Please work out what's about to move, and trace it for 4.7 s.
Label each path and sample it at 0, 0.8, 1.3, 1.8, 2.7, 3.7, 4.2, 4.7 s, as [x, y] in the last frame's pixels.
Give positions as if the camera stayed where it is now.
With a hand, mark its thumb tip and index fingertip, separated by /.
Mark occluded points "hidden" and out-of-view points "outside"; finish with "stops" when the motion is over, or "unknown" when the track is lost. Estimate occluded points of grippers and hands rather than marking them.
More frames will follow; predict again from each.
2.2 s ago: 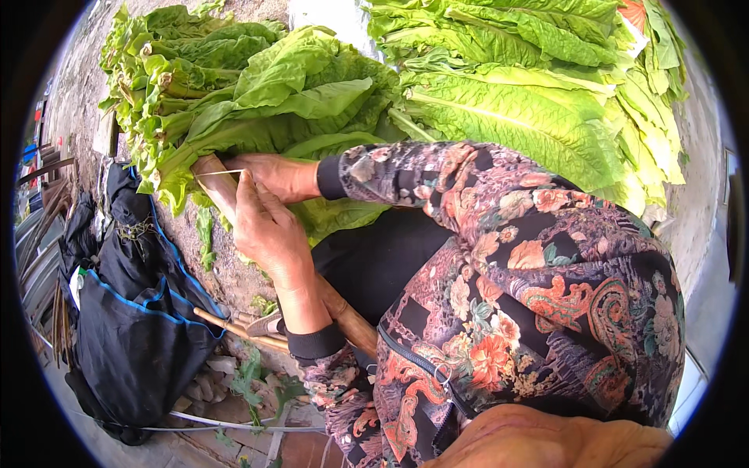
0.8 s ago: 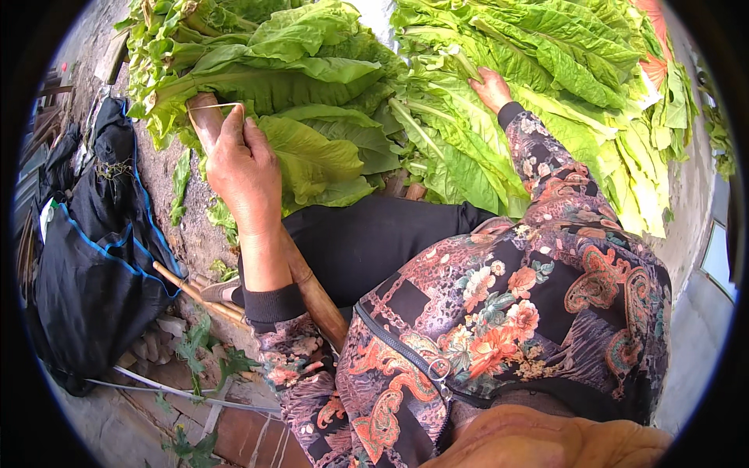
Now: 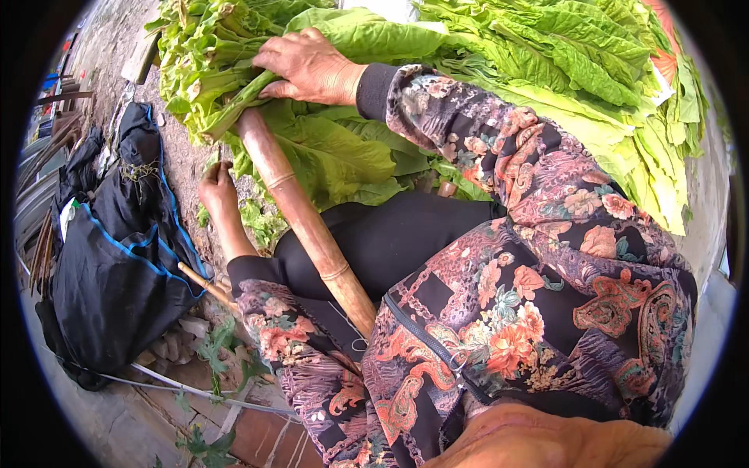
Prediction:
thin pale string: [220, 156] [299, 115] [299, 118] [298, 126] [255, 173] [281, 115] [285, 116] [279, 117]
bunch of green leaves: [345, 41] [342, 77] stops
bunch of green leaves: hidden [560, 126] [546, 120] [539, 118] [361, 163] [384, 165] stops
bunch of green leaves: hidden hidden hidden hidden hidden [519, 80] [528, 99] [525, 95]
left hand: [221, 162]/[225, 159] [331, 141]/[337, 131] [336, 142]/[337, 133] [336, 151]/[337, 142] [264, 234]/[267, 232] [304, 127]/[301, 119] stops
right hand: [268, 91]/[261, 63] [503, 85]/[508, 79] [482, 97]/[485, 87] [490, 103]/[491, 95] [286, 162]/[285, 162] [470, 53]/[468, 50] [484, 67]/[486, 62] [469, 84]/[474, 76]

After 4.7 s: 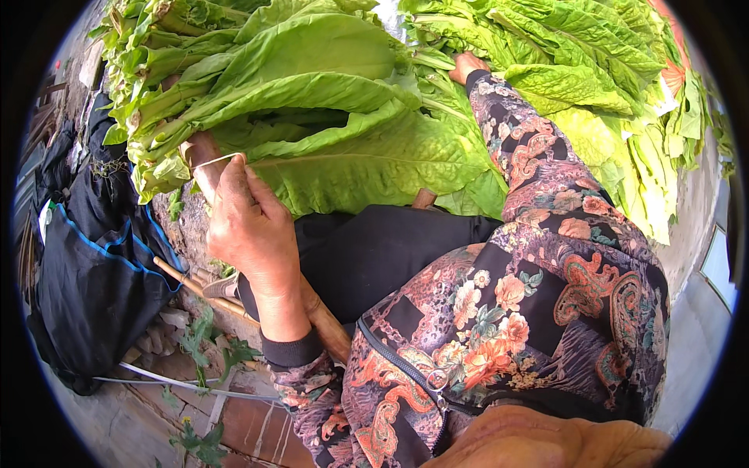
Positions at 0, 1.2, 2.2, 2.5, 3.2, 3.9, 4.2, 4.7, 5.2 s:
thin pale string: [219, 158] [205, 234] [193, 196] [221, 221] [262, 178] [242, 221] [255, 284] [216, 203] [259, 182]
bunch of green leaves: [515, 88] [360, 203] [311, 82] [307, 62] [295, 89] stops
bunch of green leaves: hidden hidden hidden [562, 134] [543, 134] [455, 190] [365, 209] [369, 144] [388, 170]
left hand: [249, 169]/[241, 155] [260, 244]/[234, 226] [197, 204]/[205, 201] [223, 261]/[230, 252] [302, 186]/[302, 177] [288, 237]/[282, 221] [273, 318]/[274, 309] [229, 227]/[229, 234] [315, 183]/[312, 179]
right hand: [451, 73]/[458, 63] [336, 224]/[312, 199] [217, 170]/[211, 132] [252, 169]/[245, 101] [471, 111]/[472, 86] [404, 193]/[395, 138] [285, 234]/[272, 213] [222, 172]/[215, 163] [479, 87]/[482, 78]

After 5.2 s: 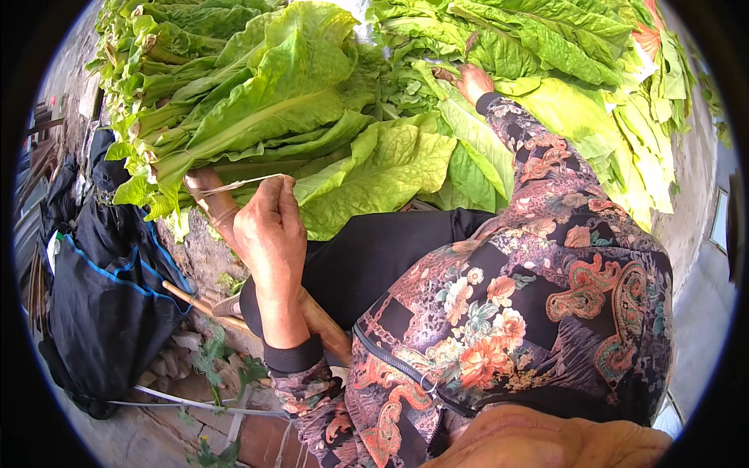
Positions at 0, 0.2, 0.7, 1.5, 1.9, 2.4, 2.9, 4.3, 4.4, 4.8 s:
thin pale string: [240, 184] [238, 188] [241, 182] [243, 182] [239, 192] [290, 350] [234, 257] [274, 201] [270, 208] [253, 295]
bunch of green leaves: hidden hidden hidden [506, 85] [491, 110] [294, 49] [321, 105] [309, 131] stops
bunch of green leaves: hidden hidden hidden hidden hidden hidden hidden [500, 99] [486, 119] [355, 195]
left hand: [288, 181]/[286, 178] [288, 183]/[284, 181] [287, 181]/[287, 179] [288, 180]/[286, 179] [288, 191]/[286, 190] [212, 217]/[210, 206] [241, 265]/[249, 261] [309, 206]/[312, 200] [309, 217]/[313, 210] [264, 322]/[266, 317]
right hand: [455, 81]/[457, 72] [452, 81]/[454, 69] [403, 12]/[406, 12] [450, 67]/[452, 60] [448, 98]/[449, 86] [230, 175]/[204, 181] [255, 177]/[250, 119] [473, 69]/[474, 53] [445, 93]/[439, 69] [311, 253]/[312, 231]

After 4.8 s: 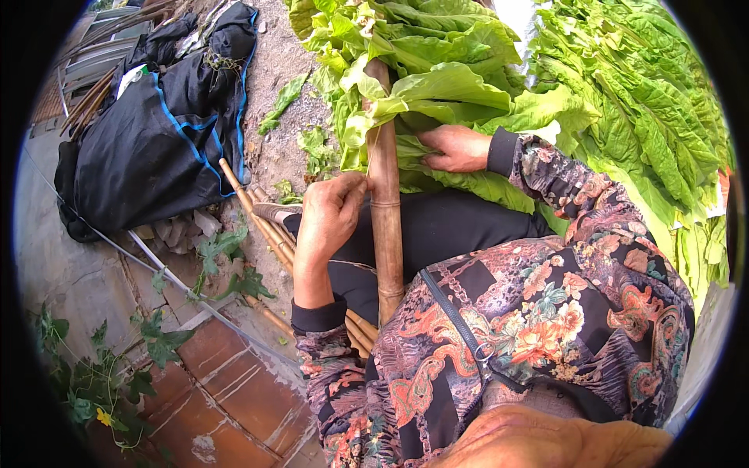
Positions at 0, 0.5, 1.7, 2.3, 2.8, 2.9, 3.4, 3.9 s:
thin pale string: [372, 152] [377, 300] [410, 87] [405, 99] [410, 98] [408, 99] hidden hidden
bunch of green leaves: [486, 140] [469, 167] [517, 116] [502, 138] [502, 138] [502, 138] hidden hidden
bunch of green leaves: hidden hidden hidden [597, 147] [595, 158] [608, 149] [521, 150] [495, 150]
left hand: [363, 182]/[365, 181] [371, 151]/[378, 138] [435, 91]/[427, 75] [444, 89]/[431, 68] [440, 96]/[429, 76] [442, 98]/[427, 78] [485, 128]/[455, 83] [475, 129]/[461, 98]
right hand: [429, 161]/[437, 147] [468, 176]/[466, 162] [435, 119]/[426, 88] [590, 106]/[590, 106] [582, 122]/[590, 120] [605, 109]/[607, 104] [505, 131]/[485, 113] [497, 160]/[492, 119]

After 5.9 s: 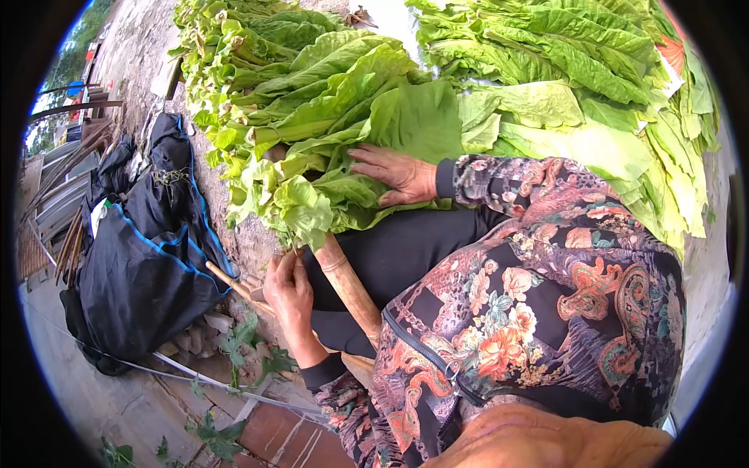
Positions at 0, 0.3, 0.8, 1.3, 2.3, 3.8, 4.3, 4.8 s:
thick bamboo pole: [328, 252] [336, 257] [289, 291] [346, 283] [324, 308] [320, 332] [350, 314] [384, 304]
bunch of green leaves: [386, 152] [375, 157] [375, 157] [366, 217] [428, 167] stops
left hand: [304, 258]/[302, 246] [401, 347]/[381, 338] [354, 396]/[346, 379] [409, 363]/[398, 353] [337, 350]/[341, 348] [356, 353]/[355, 355] [439, 379]/[425, 373] [467, 364]/[450, 356]
right hand: [386, 197]/[362, 161] [527, 227]/[527, 219] [487, 188]/[487, 184] [307, 277]/[309, 262] [471, 229]/[484, 221] [476, 231]/[487, 227] [605, 292]/[605, 294] [528, 236]/[526, 195]

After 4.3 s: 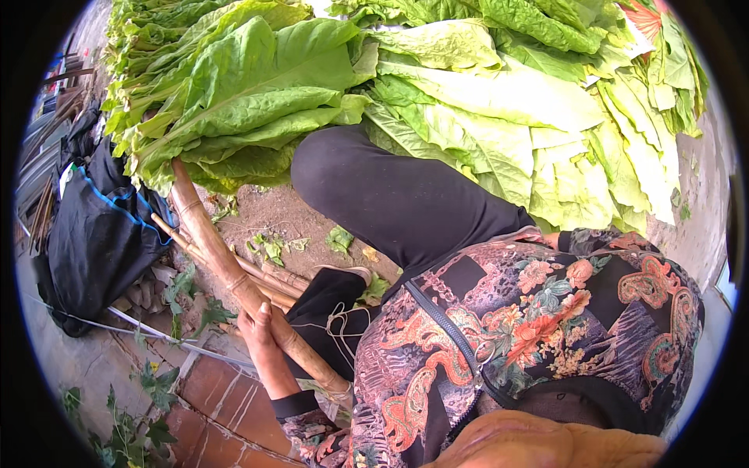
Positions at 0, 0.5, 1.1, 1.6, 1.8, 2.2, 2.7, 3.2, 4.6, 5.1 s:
thick bamboo pole: [211, 240] [246, 238] [265, 243] [259, 262] [263, 257] [274, 230] stops
thin pale string: [342, 324] [342, 324] [342, 324] [342, 324] [342, 324] [248, 305] [265, 220] [267, 195] [246, 356] [227, 312]
bunch of pale green leaves: [491, 96] [491, 96] [491, 96] [496, 152] [543, 145] [530, 160] [475, 127] hidden hidden hidden
bunch of green leaves: hidden hidden hidden hidden hidden hidden [529, 76] [479, 55] [360, 343] [368, 205]
left hand: [263, 305]/[265, 303] [294, 294]/[292, 289] [300, 291]/[296, 287] [289, 303]/[288, 295] [285, 299]/[291, 293] [278, 303]/[271, 306] [330, 264]/[325, 258] [333, 263]/[323, 249] [332, 351]/[319, 337] [262, 338]/[264, 327]
right hand: [518, 244]/[523, 249] [423, 178]/[413, 130] [434, 169]/[428, 127] [465, 102]/[447, 92] [533, 93]/[511, 79] [528, 156]/[533, 135] [482, 87]/[482, 73] [412, 54]/[411, 41] [365, 340]/[313, 323] [301, 207]/[293, 185]

